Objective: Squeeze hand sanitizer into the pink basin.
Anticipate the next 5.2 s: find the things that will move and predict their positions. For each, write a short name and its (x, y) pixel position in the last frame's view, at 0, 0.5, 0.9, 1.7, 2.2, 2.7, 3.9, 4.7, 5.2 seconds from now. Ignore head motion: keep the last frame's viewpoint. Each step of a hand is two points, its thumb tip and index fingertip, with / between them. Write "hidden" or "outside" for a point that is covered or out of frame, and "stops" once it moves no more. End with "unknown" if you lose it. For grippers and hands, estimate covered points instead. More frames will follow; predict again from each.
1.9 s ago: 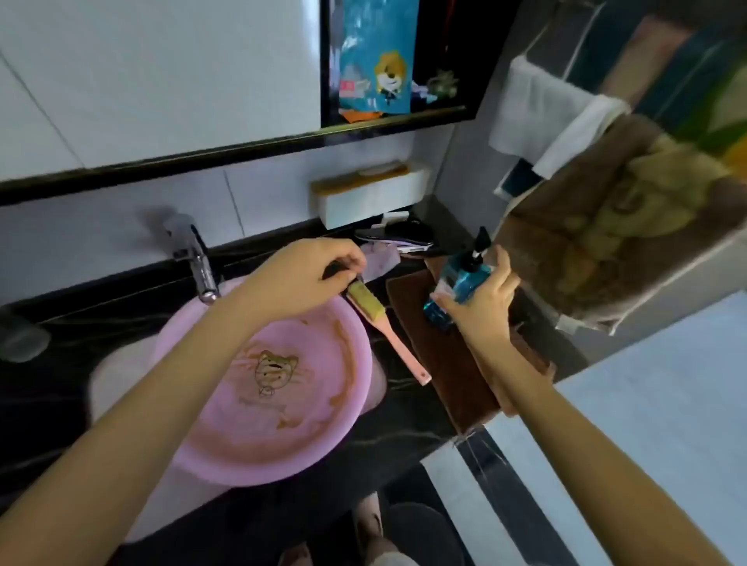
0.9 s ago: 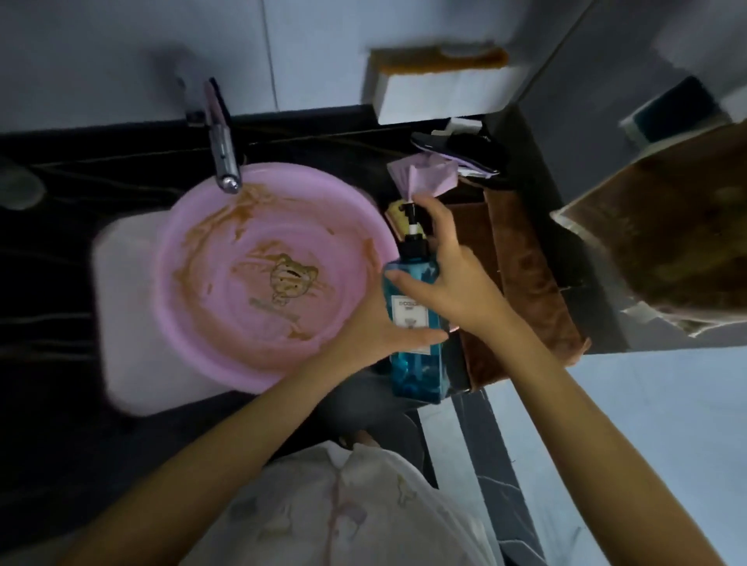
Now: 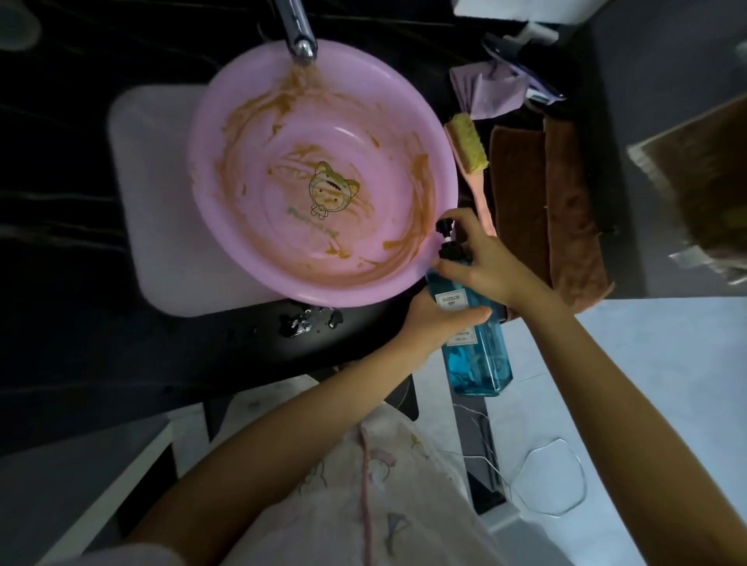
pink plastic basin: (323, 174) (323, 174) (323, 174) (330, 184) (350, 186) (366, 134) (336, 152) stops
blue pump bottle: (467, 323) (442, 346) (397, 367) (468, 350) (508, 316) (575, 268) (446, 277) (439, 284) (560, 161)
left hand: (483, 316)/(471, 293) (458, 344)/(444, 319) (408, 365)/(392, 341) (307, 326)/(346, 283) (330, 263)/(331, 239) outside/(222, 48) (208, 78)/(229, 120) (205, 82)/(222, 142) (211, 84)/(240, 138)
right hand: (431, 259)/(439, 217) (409, 287)/(415, 250) (352, 314)/(356, 283) (490, 341)/(566, 253) (555, 277)/(646, 194) (683, 140)/outside (464, 188)/(490, 103) (456, 192)/(470, 150) (683, 83)/(745, 47)

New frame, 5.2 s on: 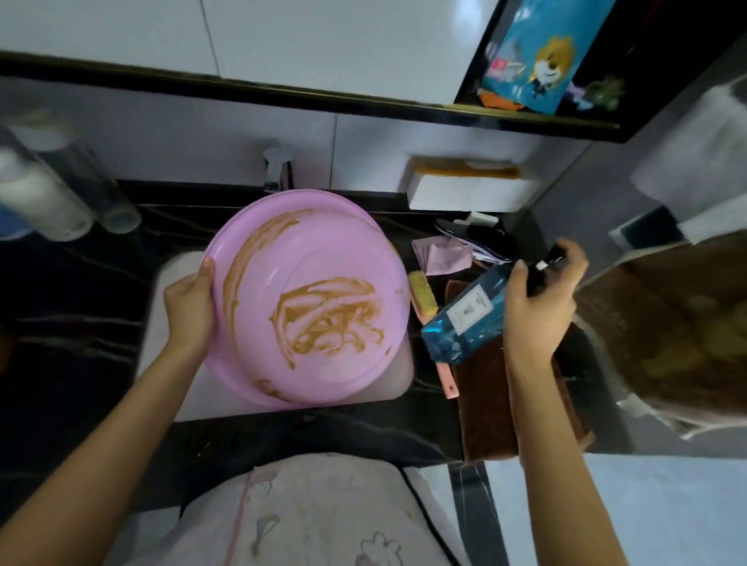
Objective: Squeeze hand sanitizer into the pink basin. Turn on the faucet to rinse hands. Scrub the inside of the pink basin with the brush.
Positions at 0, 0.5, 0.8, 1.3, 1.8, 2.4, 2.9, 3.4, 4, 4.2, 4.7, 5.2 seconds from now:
pink plastic basin: (308, 299) (314, 289) (326, 289) (293, 311) (293, 329) (290, 328) (290, 328) (290, 328) (292, 325) (289, 323) (281, 326) (270, 321)
blue pump bottle: (481, 310) (498, 292) (508, 285) stops
pink-handled scrub brush: (433, 331) (433, 331) (433, 331) (433, 331) (433, 331) (433, 331) (433, 331) (433, 331) (433, 331) (433, 331) (429, 328) (312, 321)
left hand: (208, 258)/(220, 289) (227, 254)/(236, 275) (298, 324)/(252, 310) (281, 399)/(277, 389) (268, 325)/(273, 340) (266, 248)/(289, 241) (297, 236)/(302, 237) (297, 260)/(308, 248) (230, 301)/(227, 282) (206, 319)/(178, 296) (192, 315)/(186, 289) (177, 297)/(188, 266)
right hand: (525, 262)/(562, 241) (518, 262)/(571, 237) (492, 279)/(486, 274) (379, 330)/(380, 317) (365, 304)/(404, 284) (267, 166)/(260, 161) (270, 156)/(261, 155) (268, 156)/(262, 157) (276, 195)/(289, 196) (349, 296)/(335, 297) (430, 343)/(438, 325) (325, 327)/(308, 303)

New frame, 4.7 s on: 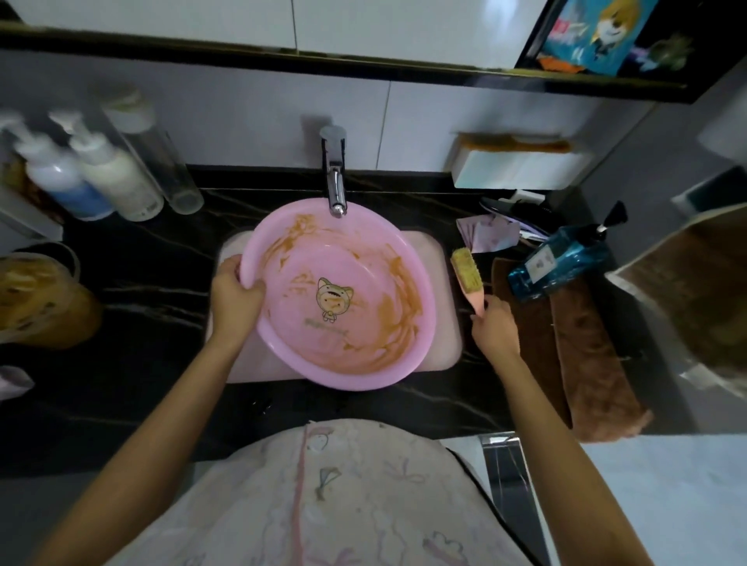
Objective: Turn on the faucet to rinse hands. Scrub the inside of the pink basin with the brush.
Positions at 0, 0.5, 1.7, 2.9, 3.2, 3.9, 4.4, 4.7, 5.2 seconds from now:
pink plastic basin: (338, 294) (329, 288) (339, 283) (337, 287) (329, 286) stops
pink-handled scrub brush: (477, 302) (364, 286) (399, 228) (399, 251) (382, 223) (388, 241) (392, 245) (399, 253) (400, 255)
left hand: (259, 282)/(252, 258) (247, 263)/(255, 236) (257, 255)/(268, 219) (254, 260)/(264, 225) (246, 256)/(254, 219) (245, 255)/(253, 216) stops
right hand: (479, 316)/(486, 299) (377, 298)/(360, 276) (407, 240)/(398, 234) (398, 261)/(406, 251) (392, 235)/(383, 230) (389, 251)/(396, 243) (397, 260)/(388, 252) (400, 263)/(391, 256) (394, 270)/(400, 259)

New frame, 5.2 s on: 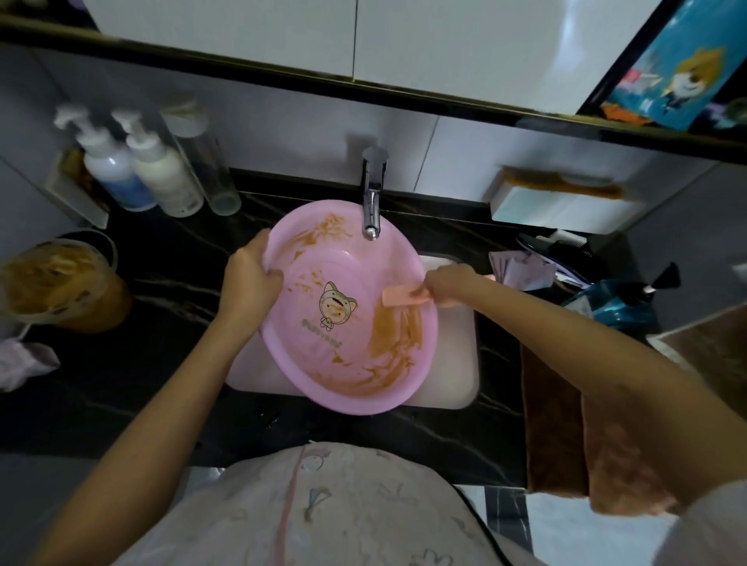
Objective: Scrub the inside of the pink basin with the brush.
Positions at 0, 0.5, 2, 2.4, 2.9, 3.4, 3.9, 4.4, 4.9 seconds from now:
pink plastic basin: (349, 307) (351, 308) (363, 311) (362, 312) (358, 310) (343, 304) (328, 299) (305, 287) (301, 287)
pink-handled scrub brush: (430, 292) (426, 301) (436, 276) (426, 297) (448, 302) (442, 304) (407, 328) (375, 300) (374, 267)
left hand: (269, 271)/(283, 231) (271, 271)/(283, 231) (284, 277)/(293, 237) (281, 279)/(292, 238) (275, 280)/(279, 237) (268, 285)/(272, 236) (257, 285)/(265, 231) (241, 269)/(242, 210) (236, 265)/(243, 201)
right hand: (419, 298)/(426, 287) (425, 308)/(415, 298) (427, 287)/(428, 275) (413, 311)/(422, 304) (440, 307)/(432, 297) (445, 313)/(426, 287) (406, 325)/(401, 319) (390, 305)/(363, 288) (382, 273)/(356, 255)

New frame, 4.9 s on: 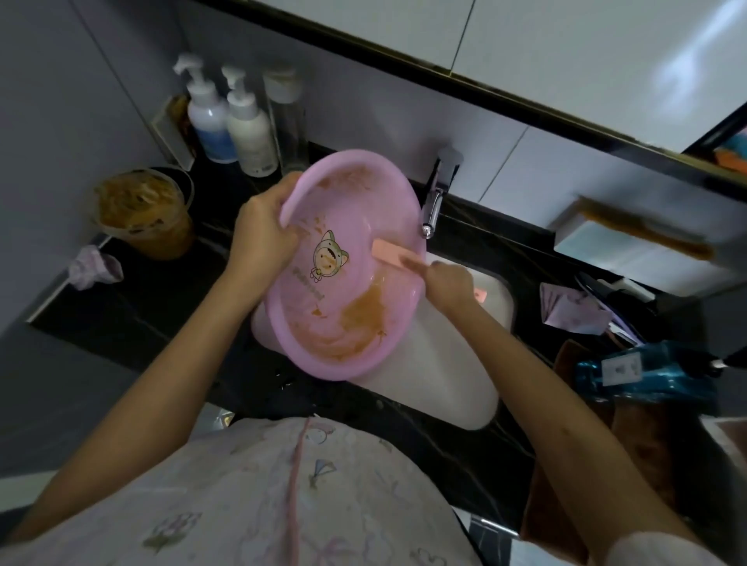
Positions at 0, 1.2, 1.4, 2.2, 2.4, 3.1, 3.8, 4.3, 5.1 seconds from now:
pink-handled scrub brush: (419, 266) (402, 320) (426, 296) (396, 341) (366, 349) (373, 344) (422, 251) (365, 352) (410, 309)
right hand: (426, 274)/(405, 250) (410, 324)/(392, 308) (437, 306)/(417, 285) (397, 337)/(390, 333) (375, 353)/(362, 337) (367, 343)/(361, 342) (413, 259)/(413, 245) (364, 349)/(361, 356) (398, 307)/(401, 303)

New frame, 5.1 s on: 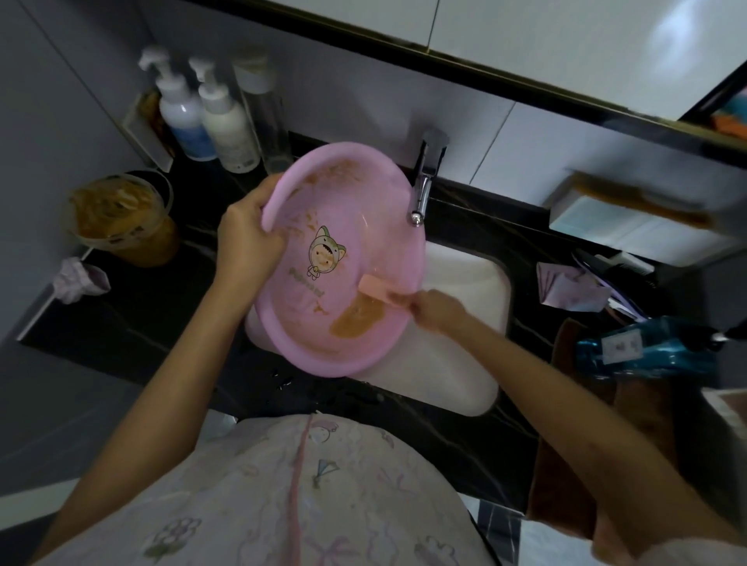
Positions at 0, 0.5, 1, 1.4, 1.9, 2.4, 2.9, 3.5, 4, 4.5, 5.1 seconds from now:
pink-handled scrub brush: (405, 299) (414, 256) (399, 313) (430, 261) (429, 304) (402, 345) (393, 351) (400, 335) (373, 353) (362, 357) (415, 289)
left hand: (279, 229)/(290, 166) (278, 233)/(296, 168) (277, 238)/(288, 178) (279, 238)/(294, 177) (282, 234)/(296, 178) (281, 235)/(295, 178) (277, 234)/(291, 178) (276, 285)/(266, 229) (278, 286)/(262, 229) (277, 288)/(267, 229) (273, 289)/(259, 230)
right hand: (393, 299)/(397, 293) (405, 261)/(407, 252) (400, 322)/(386, 299) (442, 268)/(415, 250) (436, 312)/(419, 289) (413, 350)/(396, 330) (402, 353)/(387, 335) (401, 341)/(389, 316) (373, 358)/(360, 349) (351, 351)/(344, 344) (412, 294)/(408, 279)

